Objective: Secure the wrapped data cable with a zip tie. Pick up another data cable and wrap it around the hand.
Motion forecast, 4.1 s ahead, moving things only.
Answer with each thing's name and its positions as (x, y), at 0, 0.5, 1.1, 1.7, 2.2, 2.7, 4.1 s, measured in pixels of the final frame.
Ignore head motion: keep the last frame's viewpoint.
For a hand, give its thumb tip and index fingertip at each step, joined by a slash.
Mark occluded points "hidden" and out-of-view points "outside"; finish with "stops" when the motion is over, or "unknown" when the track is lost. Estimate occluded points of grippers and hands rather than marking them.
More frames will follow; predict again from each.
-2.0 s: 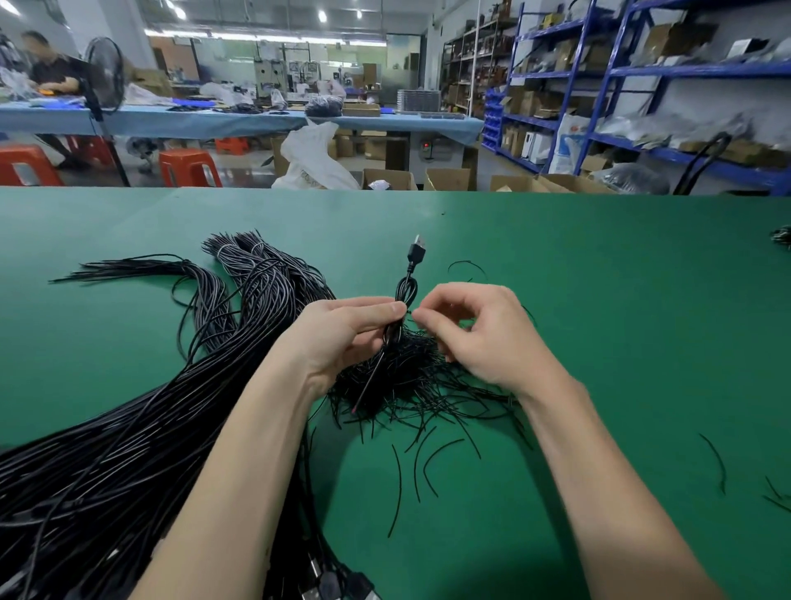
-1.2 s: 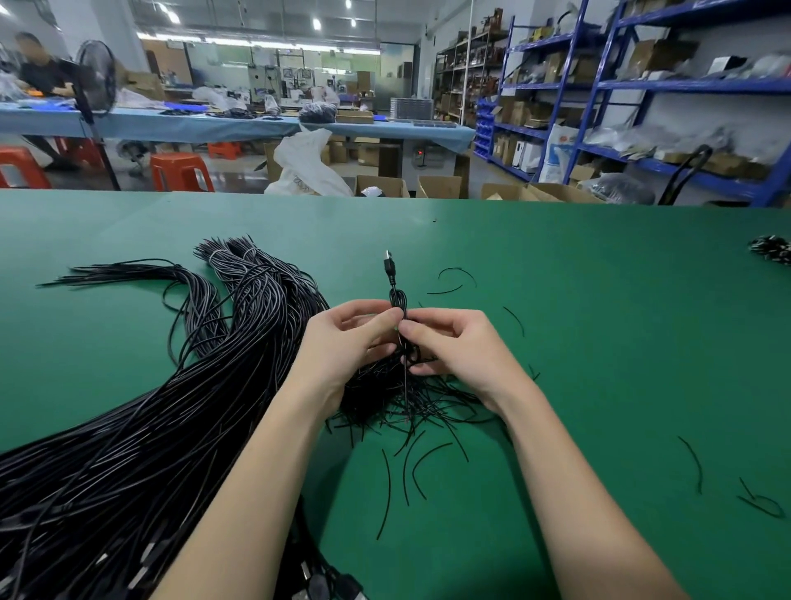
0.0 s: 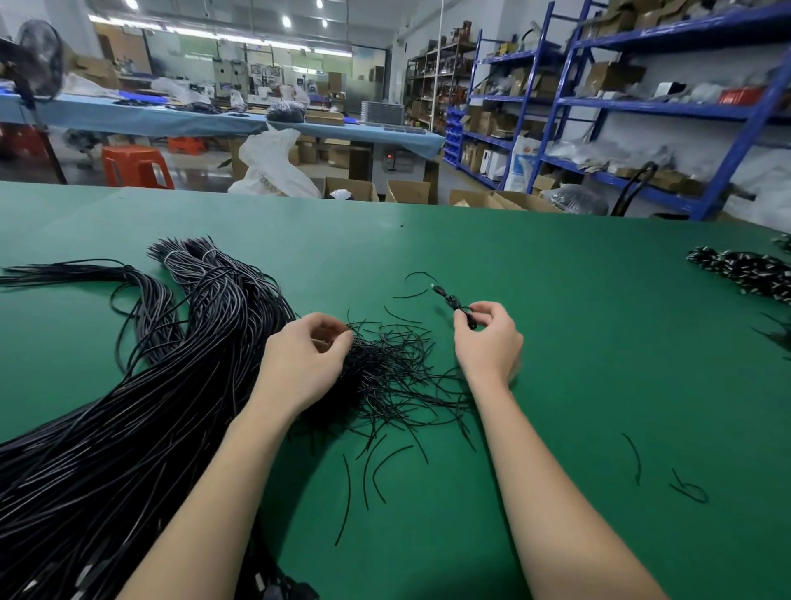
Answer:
black USB data cable: (467, 315) (481, 326) (473, 328) stops
left hand: (349, 330)/(349, 333) (358, 338)/(358, 341) (360, 339)/(358, 344) (315, 353)/(295, 346) (296, 350)/(270, 344) (290, 344)/(295, 347) (372, 321)/(351, 353)
right hand: (463, 306)/(470, 305) (475, 329)/(487, 313) (402, 298)/(401, 289) (359, 347)/(356, 342) (349, 346)/(343, 344) (345, 335)/(338, 335) (392, 336)/(385, 318)

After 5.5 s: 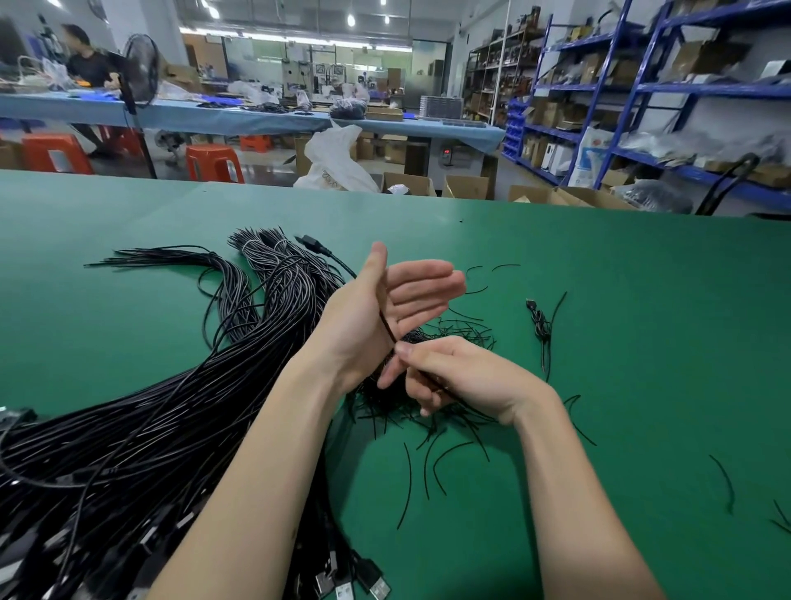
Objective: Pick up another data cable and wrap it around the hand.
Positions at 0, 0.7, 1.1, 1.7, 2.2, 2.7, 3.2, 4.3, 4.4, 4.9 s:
black USB data cable: (388, 329) (415, 374) (399, 313) (418, 379) (393, 305) (407, 325) (414, 311) (436, 301) (447, 313) (438, 351)
left hand: (380, 247)/(455, 273) (470, 327)/(481, 390) (402, 258)/(444, 281) (472, 338)/(480, 414) (383, 259)/(422, 274) (425, 261)/(480, 334) (418, 264)/(450, 305) (459, 304)/(476, 327) (477, 321)/(489, 349) (470, 358)/(475, 387)
right hand: (393, 345)/(380, 386) (436, 317)/(446, 350) (421, 313)/(425, 316) (434, 375)/(434, 393) (420, 298)/(413, 293) (439, 362)/(444, 376) (433, 293)/(432, 294) (488, 283)/(481, 277) (483, 269)/(467, 240) (435, 310)/(433, 319)

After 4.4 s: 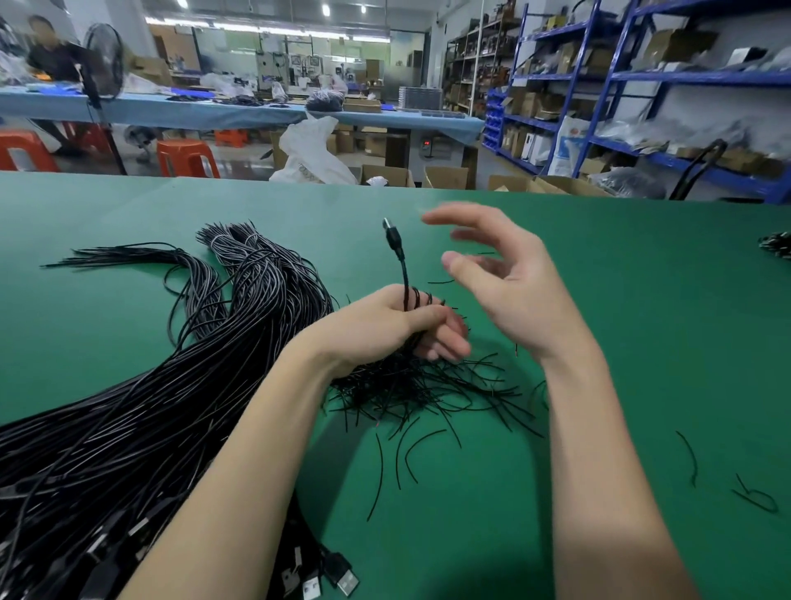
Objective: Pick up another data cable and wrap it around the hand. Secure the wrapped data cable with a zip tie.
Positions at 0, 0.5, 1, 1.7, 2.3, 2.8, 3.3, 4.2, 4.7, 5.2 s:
black USB data cable: (414, 301) (403, 339) (400, 346) (416, 352) (405, 351) (415, 346) (417, 350) (425, 333) (438, 327) (433, 305)
left hand: (444, 308)/(458, 336) (435, 345)/(440, 374) (430, 355)/(431, 385) (430, 364)/(420, 387) (423, 345)/(420, 368) (420, 331)/(423, 354) (430, 335)/(427, 353) (405, 329)/(412, 346) (455, 340)/(441, 355) (445, 312)/(442, 329)
right hand: (446, 254)/(426, 224) (399, 298)/(398, 307) (421, 328)/(418, 326) (432, 362)/(427, 351) (420, 353)/(423, 349) (433, 321)/(432, 329) (418, 342)/(425, 336) (432, 332)/(427, 325) (438, 300)/(444, 306) (425, 257)/(412, 307)

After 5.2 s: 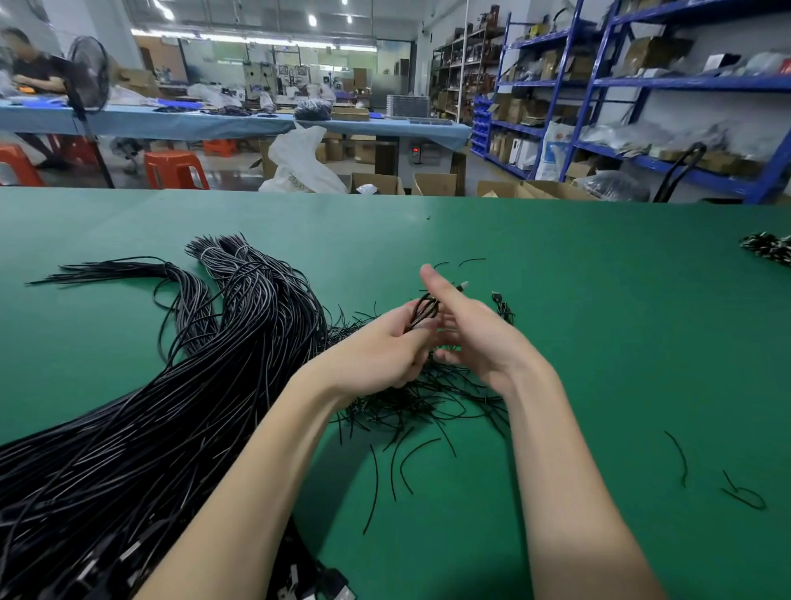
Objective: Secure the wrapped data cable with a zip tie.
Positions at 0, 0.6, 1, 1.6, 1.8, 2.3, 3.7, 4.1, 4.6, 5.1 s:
black USB data cable: (423, 315) (431, 309) (426, 324) (414, 309) (430, 313) (429, 308) (375, 299) (405, 305) (412, 304) (410, 298)
thin black twist tie: hidden hidden hidden hidden hidden hidden (427, 339) (387, 299) (399, 303) (394, 299)
left hand: (435, 322)/(433, 339) (448, 318)/(450, 325) (444, 322)/(449, 329) (434, 301)/(435, 322) (443, 312)/(440, 335) (436, 309)/(432, 331) (375, 302)/(386, 320) (405, 309)/(407, 338) (403, 311)/(413, 335) (403, 294)/(399, 324)
right hand: (414, 269)/(402, 317) (412, 267)/(376, 273) (408, 274)/(385, 298) (448, 248)/(398, 267) (454, 248)/(417, 277) (418, 264)/(397, 297) (426, 335)/(426, 348) (407, 310)/(412, 333) (415, 322)/(432, 337) (407, 310)/(410, 313)

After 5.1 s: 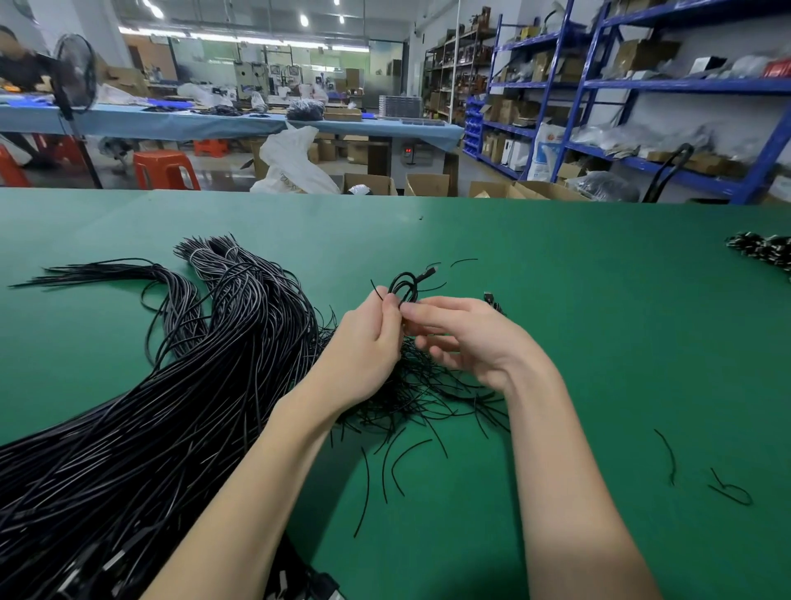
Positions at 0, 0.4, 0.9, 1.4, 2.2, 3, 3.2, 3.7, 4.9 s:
black USB data cable: (400, 298) (395, 292) (382, 294) (397, 297) (402, 288) (387, 287) (387, 285) (399, 282) (390, 279)
thin black twist tie: (384, 299) (381, 295) (387, 307) (402, 310) (397, 291) (420, 271) (426, 267) (382, 284) (382, 277)
left hand: (393, 294)/(390, 325) (387, 285)/(384, 307) (362, 285)/(382, 298) (384, 283)/(388, 303) (401, 289)/(398, 308) (389, 304)/(399, 312) (390, 299)/(394, 312) (392, 291)/(396, 309) (375, 269)/(374, 312)
right hand: (397, 311)/(401, 314) (398, 309)/(398, 301) (391, 314)/(389, 297) (408, 319)/(398, 303) (405, 299)/(404, 293) (408, 280)/(412, 276) (412, 276)/(420, 271) (390, 290)/(396, 296) (387, 302)/(386, 297)

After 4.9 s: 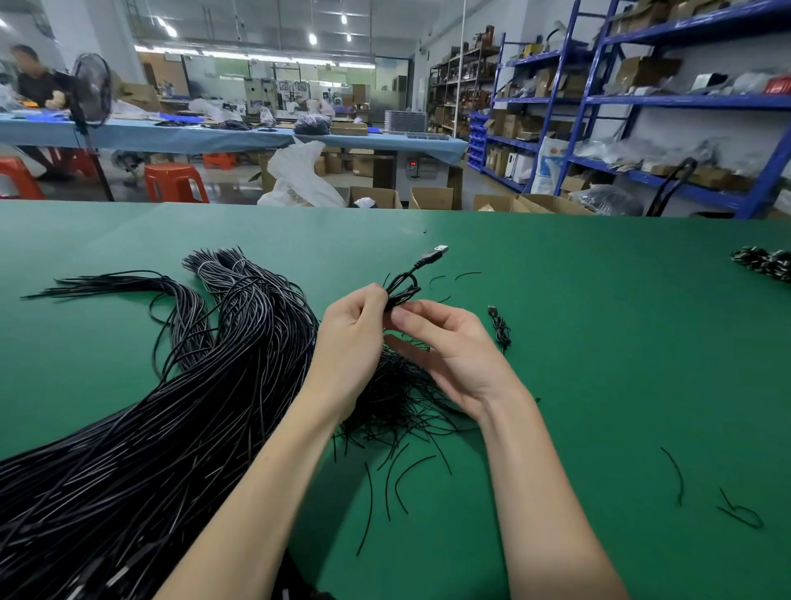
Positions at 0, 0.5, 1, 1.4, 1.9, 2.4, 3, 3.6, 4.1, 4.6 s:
black USB data cable: (395, 296) (401, 291) (404, 292) (419, 317) (443, 393) (441, 351) (442, 340) (407, 363) (411, 353) (415, 326)
thin black twist tie: (387, 294) (393, 277) (396, 282) (415, 310) (447, 376) (430, 332) (431, 319) (415, 331) (425, 326) (420, 317)
left hand: (380, 286)/(379, 328) (385, 276)/(377, 321) (391, 277)/(381, 321) (414, 303)/(394, 342) (445, 377)/(410, 404) (431, 334)/(410, 352) (432, 326)/(417, 330) (420, 338)/(428, 379) (435, 328)/(442, 349) (425, 312)/(438, 317)
right hand: (392, 318)/(391, 314) (436, 296)/(415, 311) (412, 307)/(405, 303) (423, 330)/(414, 327) (447, 387)/(435, 388) (426, 334)/(424, 335) (428, 320)/(424, 325) (414, 335)/(411, 335) (430, 333)/(424, 324) (426, 318)/(424, 305)

